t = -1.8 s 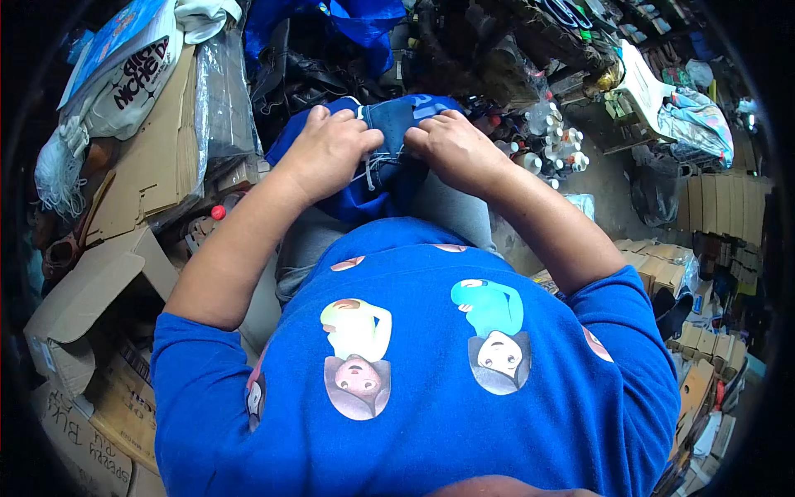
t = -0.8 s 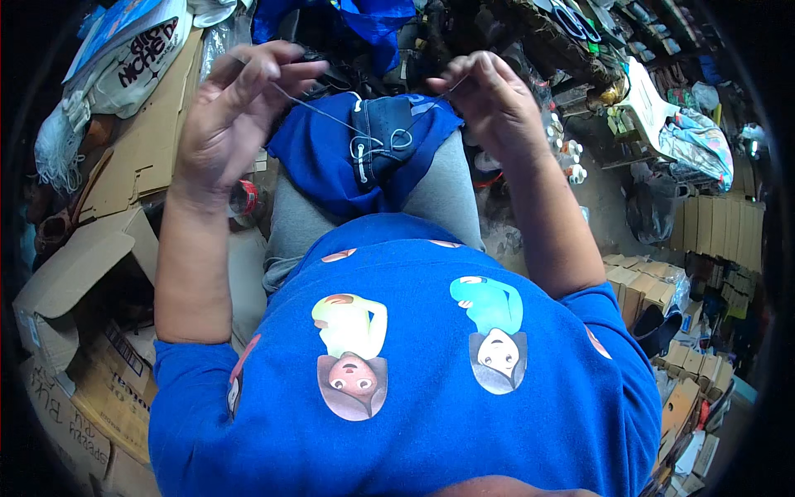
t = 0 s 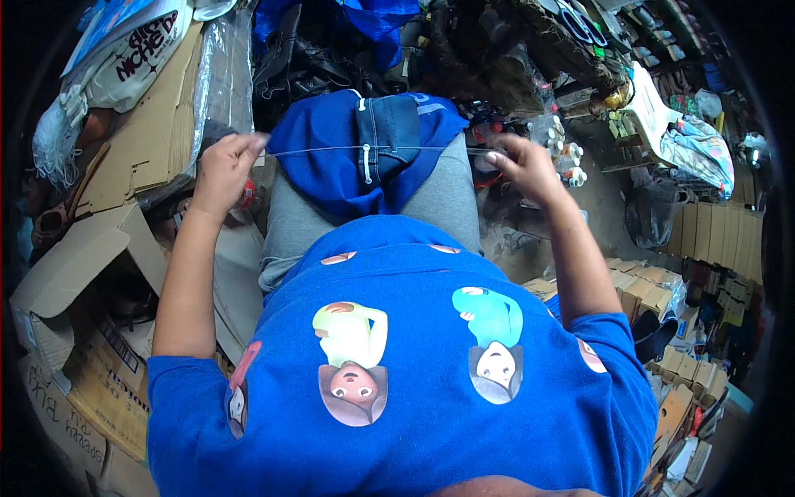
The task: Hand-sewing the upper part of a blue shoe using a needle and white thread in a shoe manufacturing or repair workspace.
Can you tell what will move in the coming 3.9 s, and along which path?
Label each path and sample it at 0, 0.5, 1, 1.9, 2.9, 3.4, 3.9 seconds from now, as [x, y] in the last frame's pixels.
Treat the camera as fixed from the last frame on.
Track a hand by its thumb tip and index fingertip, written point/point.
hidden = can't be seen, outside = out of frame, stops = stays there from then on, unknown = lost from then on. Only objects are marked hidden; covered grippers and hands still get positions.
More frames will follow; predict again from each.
white thread with needles: [385, 148] [399, 163] [410, 162] [407, 159] [377, 156] [389, 159] [388, 157]
left hand: [267, 143]/[266, 134] [385, 143]/[380, 97] [386, 147]/[401, 103] [381, 146]/[399, 103] [263, 132]/[281, 102] [353, 155]/[366, 147] [353, 150]/[367, 146]
right hand: [484, 153]/[491, 142] [410, 151]/[430, 114] [446, 176]/[440, 167] [425, 170]/[418, 160] [424, 174]/[409, 159] [422, 161]/[406, 155] [422, 161]/[406, 154]

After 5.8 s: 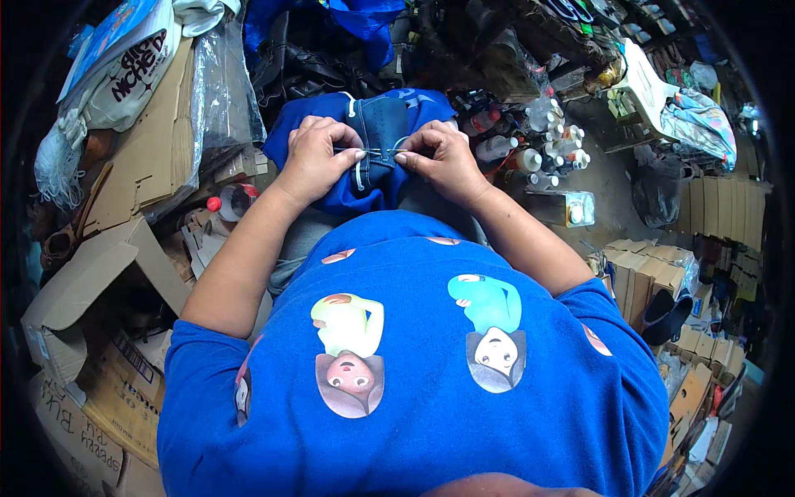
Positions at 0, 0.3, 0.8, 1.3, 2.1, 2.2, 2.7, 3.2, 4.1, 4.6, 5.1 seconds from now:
left hand: [358, 155]/[355, 148] [368, 144]/[362, 139] [360, 143]/[366, 141] [266, 154]/[276, 146] [279, 162]/[263, 164] [284, 154]/[276, 146] [364, 129]/[373, 85] [367, 133]/[371, 90] [379, 129]/[380, 94] [339, 128]/[354, 114] [347, 135]/[360, 131]
right hand: [401, 158]/[408, 150] [397, 146]/[405, 143] [406, 149]/[412, 147] [486, 142]/[480, 133] [493, 147]/[513, 150] [493, 140]/[501, 140] [427, 144]/[423, 135] [418, 142]/[414, 133] [417, 148]/[407, 139] [416, 148]/[403, 140] [418, 138]/[401, 135]

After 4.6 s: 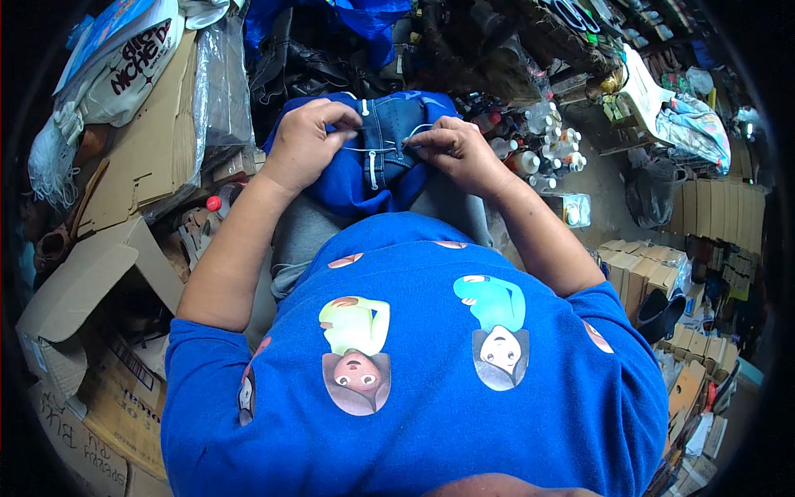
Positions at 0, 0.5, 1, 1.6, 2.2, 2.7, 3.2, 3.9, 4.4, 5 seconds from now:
left hand: [346, 134]/[362, 119] [353, 141]/[367, 137] [370, 141]/[380, 133] [373, 152]/[371, 140] [368, 148]/[371, 145] [239, 143]/[239, 148] [223, 132]/[223, 136] [376, 139]/[382, 97] stops
right hand: [422, 155]/[409, 147] [424, 144]/[407, 141] [412, 147]/[401, 141] [401, 155]/[402, 140] [414, 151]/[411, 146] [500, 120]/[499, 128] [548, 118]/[539, 121] [424, 154]/[419, 143] [427, 150]/[416, 140] [419, 151]/[409, 144]

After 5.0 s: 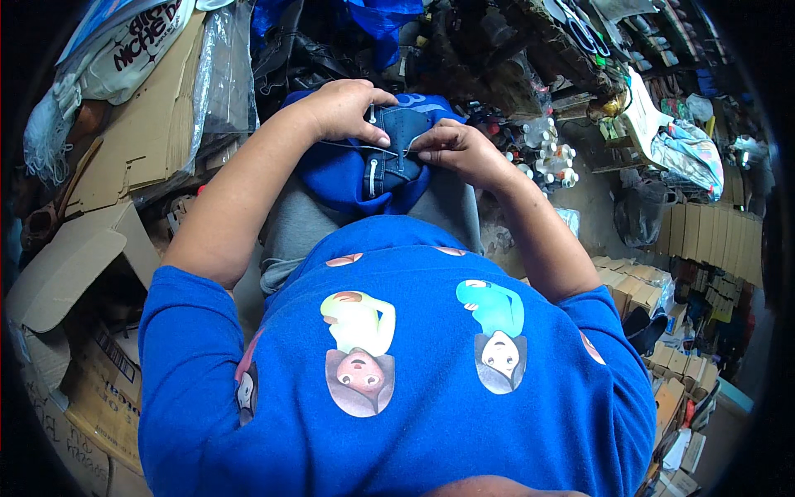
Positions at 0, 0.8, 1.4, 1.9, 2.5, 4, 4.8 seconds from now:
white thread with needles: [394, 153] [383, 149] [387, 151] [384, 150] [385, 148] [389, 147] [410, 162]
left hand: [378, 145]/[391, 101] [356, 137]/[368, 127] [359, 154]/[369, 147] [367, 149]/[378, 144] [373, 150]/[375, 141] [307, 111]/[309, 91] [384, 149]/[399, 112]
right hand: [420, 157]/[411, 149] [422, 157]/[412, 147] [418, 155]/[407, 148] [414, 158]/[400, 144] [398, 150]/[402, 144] [470, 117]/[467, 108] [451, 177]/[444, 168]

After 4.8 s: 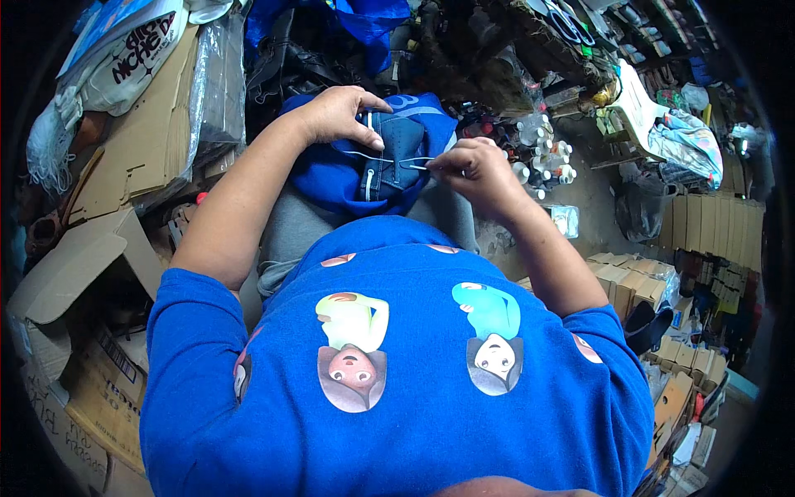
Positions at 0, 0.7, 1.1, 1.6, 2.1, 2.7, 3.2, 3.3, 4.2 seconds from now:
white thread with needles: [397, 160] [391, 158] [389, 158] [387, 157] [380, 159] [379, 158] [378, 158] [377, 157] [386, 151]
right hand: [440, 174]/[433, 165] [425, 160]/[420, 150] [420, 160]/[415, 151] [415, 157]/[409, 150] [422, 158]/[406, 149] [415, 149]/[402, 147] [416, 155]/[400, 146] [414, 156]/[398, 145] [411, 142]/[414, 140]

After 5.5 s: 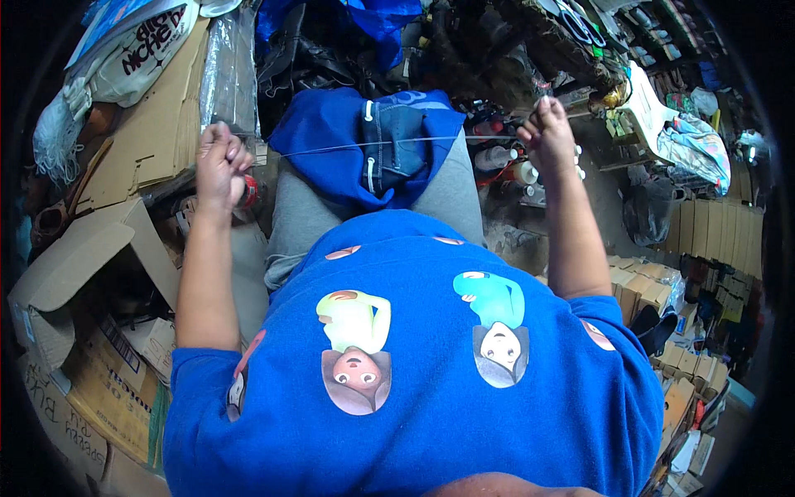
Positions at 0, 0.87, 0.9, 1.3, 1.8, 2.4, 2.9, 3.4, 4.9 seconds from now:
blue denim shoe: [395, 145] [408, 156] [409, 156] [410, 153] [408, 151] [402, 150] stops
white thread with needles: [393, 142] [411, 162] [414, 164] [414, 152] [414, 151] [397, 152] [401, 154] [401, 152] [401, 143]
left hand: [225, 128]/[227, 136] [395, 147]/[404, 112] [396, 147]/[403, 112] [396, 142]/[405, 108] [397, 141]/[406, 107] [275, 107]/[301, 79] [360, 154]/[373, 146] [361, 155]/[377, 148] [375, 154]/[377, 140]
right hand: [544, 96]/[538, 105] [452, 175]/[442, 165] [450, 185]/[441, 179] [442, 161]/[437, 150] [436, 152]/[425, 145] [429, 160]/[418, 150] [432, 153]/[413, 145] [430, 151]/[412, 145] [420, 130]/[421, 120]

